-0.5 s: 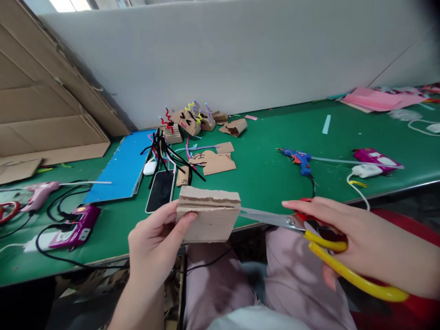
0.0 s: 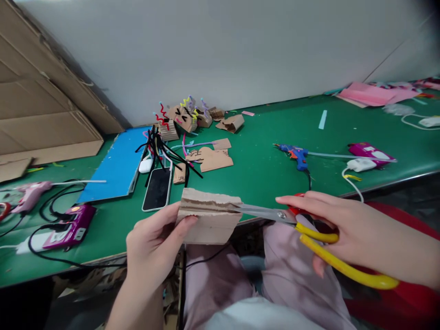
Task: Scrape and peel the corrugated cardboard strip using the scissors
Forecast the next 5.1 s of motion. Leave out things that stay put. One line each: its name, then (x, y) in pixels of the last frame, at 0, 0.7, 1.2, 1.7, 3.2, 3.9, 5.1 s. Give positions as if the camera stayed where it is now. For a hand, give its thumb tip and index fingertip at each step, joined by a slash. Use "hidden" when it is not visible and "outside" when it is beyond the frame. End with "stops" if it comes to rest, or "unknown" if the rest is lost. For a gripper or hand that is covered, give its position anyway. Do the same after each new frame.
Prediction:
corrugated cardboard strip: (210, 216) (220, 224) (228, 227) (235, 230) (228, 205) (232, 200) (234, 196)
red and yellow scissors: (298, 222) (290, 225) (286, 225) (280, 223) (272, 179) stops
left hand: (191, 217)/(192, 206) (205, 215)/(206, 207) (212, 218)/(216, 212) (216, 221)/(221, 218) (237, 180)/(237, 178) (235, 188)/(237, 184) (233, 179)/(238, 186)
right hand: (311, 238)/(279, 203) (297, 251)/(274, 203) (288, 258)/(268, 203) (283, 241)/(265, 198) (236, 172)/(231, 168) (239, 175)/(236, 178) (237, 180)/(232, 175)

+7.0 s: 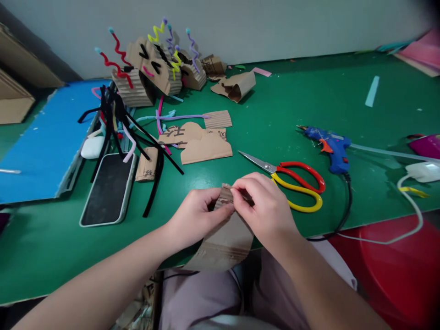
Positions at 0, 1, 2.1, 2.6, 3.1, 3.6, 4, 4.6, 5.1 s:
corrugated cardboard strip: (224, 237) (224, 234) (223, 231) (222, 231) (223, 228) (222, 229) (221, 227) stops
left hand: (236, 205)/(232, 214) (235, 202)/(231, 205) (236, 200)/(235, 201) (234, 198)/(233, 201) (232, 194)/(232, 193) (233, 197)/(233, 198) (229, 191)/(229, 189) (231, 194)/(231, 193) (226, 189)/(226, 188)
right hand: (238, 188)/(233, 195) (239, 186)/(235, 192) (241, 185)/(235, 190) (240, 186)/(235, 190) (245, 184)/(239, 187) (244, 186)/(241, 191) (246, 183)/(242, 185) (247, 182)/(244, 189) (251, 180)/(247, 183)

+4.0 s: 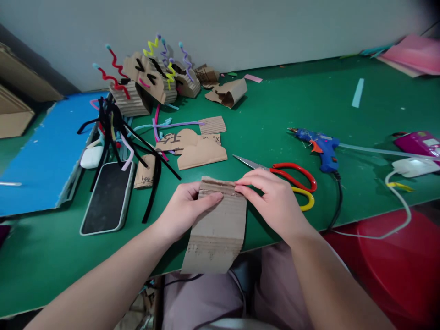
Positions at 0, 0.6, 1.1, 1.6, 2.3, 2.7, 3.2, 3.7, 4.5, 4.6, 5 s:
corrugated cardboard strip: (217, 229) (217, 229) (217, 227) (217, 228) (216, 228) (216, 228) (220, 233) (220, 235) (221, 238) stops
left hand: (223, 194)/(224, 192) (225, 197)/(226, 196) (221, 192)/(221, 191) (223, 194)/(222, 194) (221, 192)/(222, 190) (221, 194)/(222, 192) (226, 200)/(228, 198) (228, 203)/(229, 203) (230, 207)/(230, 209) (231, 207)/(229, 212) (234, 213)/(226, 219)
right hand: (240, 186)/(236, 187) (241, 185)/(238, 191) (244, 183)/(240, 186) (245, 183)/(243, 189) (249, 183)/(246, 188) (245, 185)/(241, 181) (238, 192)/(233, 188) (235, 191)/(230, 195) (230, 192)/(226, 193) (228, 195)/(224, 193) (224, 196)/(222, 194)

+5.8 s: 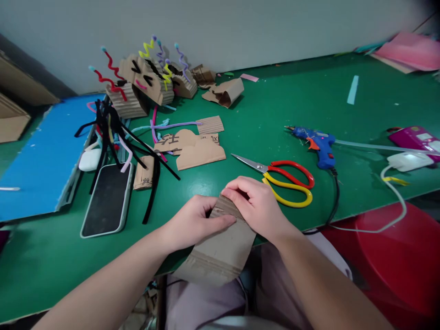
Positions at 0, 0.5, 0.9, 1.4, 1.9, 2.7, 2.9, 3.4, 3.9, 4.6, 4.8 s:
corrugated cardboard strip: (221, 244) (222, 242) (221, 239) (222, 238) (223, 232) (222, 231) (221, 229) (222, 224) stops
left hand: (235, 219)/(228, 225) (234, 219)/(229, 225) (233, 215)/(232, 218) (233, 213)/(231, 215) (231, 208)/(229, 210) (226, 201)/(228, 199) (225, 198)/(226, 196) (223, 195)/(224, 192) (220, 193)/(220, 191) (218, 189)/(217, 189) (220, 194)/(220, 192)
right hand: (226, 191)/(226, 199) (228, 187)/(227, 194) (227, 195)/(231, 198) (229, 187)/(234, 194) (234, 185)/(236, 187) (242, 183)/(242, 187) (244, 180)/(242, 181) (245, 176)/(244, 182) (243, 181)/(242, 177) (262, 166)/(259, 170) (251, 175)/(249, 176)

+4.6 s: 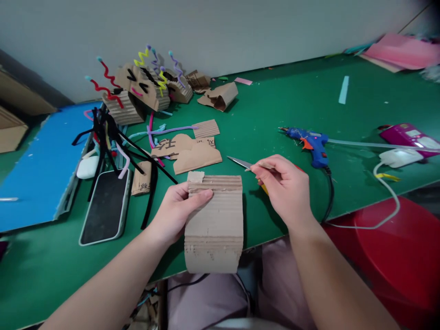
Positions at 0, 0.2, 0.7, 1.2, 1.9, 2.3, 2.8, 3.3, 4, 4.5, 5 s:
corrugated cardboard strip: (214, 224) (216, 224) (218, 230) (220, 243) (206, 212) (194, 200) (190, 195) (189, 169) (220, 164) (235, 173) (212, 167)
left hand: (213, 192)/(213, 191) (216, 197)/(216, 194) (220, 204)/(222, 202) (231, 220)/(228, 226) (189, 171)/(189, 167) (158, 159)/(161, 155) (147, 156)/(151, 154) (145, 160)/(147, 156) (151, 183)/(189, 182) (224, 198)/(225, 200) (226, 214)/(221, 225)
right hand: (255, 167)/(253, 171) (245, 177)/(243, 178) (239, 183)/(240, 188) (224, 195)/(219, 196) (267, 274)/(266, 284) (268, 252)/(263, 244) (254, 269)/(250, 256) outside/(191, 297) (254, 163)/(249, 164) (255, 150)/(271, 124) (223, 209)/(213, 201)

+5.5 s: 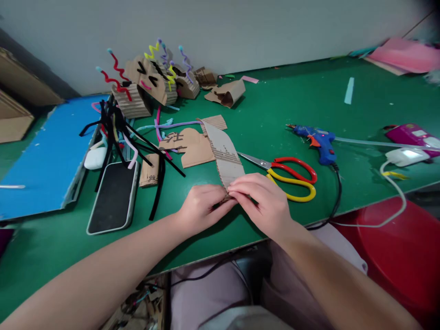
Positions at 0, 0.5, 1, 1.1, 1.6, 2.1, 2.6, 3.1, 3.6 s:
corrugated cardboard strip: (224, 158) (222, 158) (230, 155) (230, 155) (242, 172) (247, 173) stops
left hand: (234, 202)/(234, 210) (235, 201)/(228, 214) (232, 196)/(228, 203) (232, 196)/(227, 204) (232, 216)/(219, 232) (223, 235)/(209, 248) (221, 239)/(213, 255) (221, 240)/(213, 256) (221, 236)/(200, 251)
right hand: (238, 193)/(229, 193) (237, 190)/(231, 195) (235, 192)/(231, 183) (235, 191)/(230, 186) (261, 286)/(284, 272) (228, 283)/(267, 292) (225, 317)/(276, 304) (228, 318)/(274, 297) (228, 327)/(262, 302)

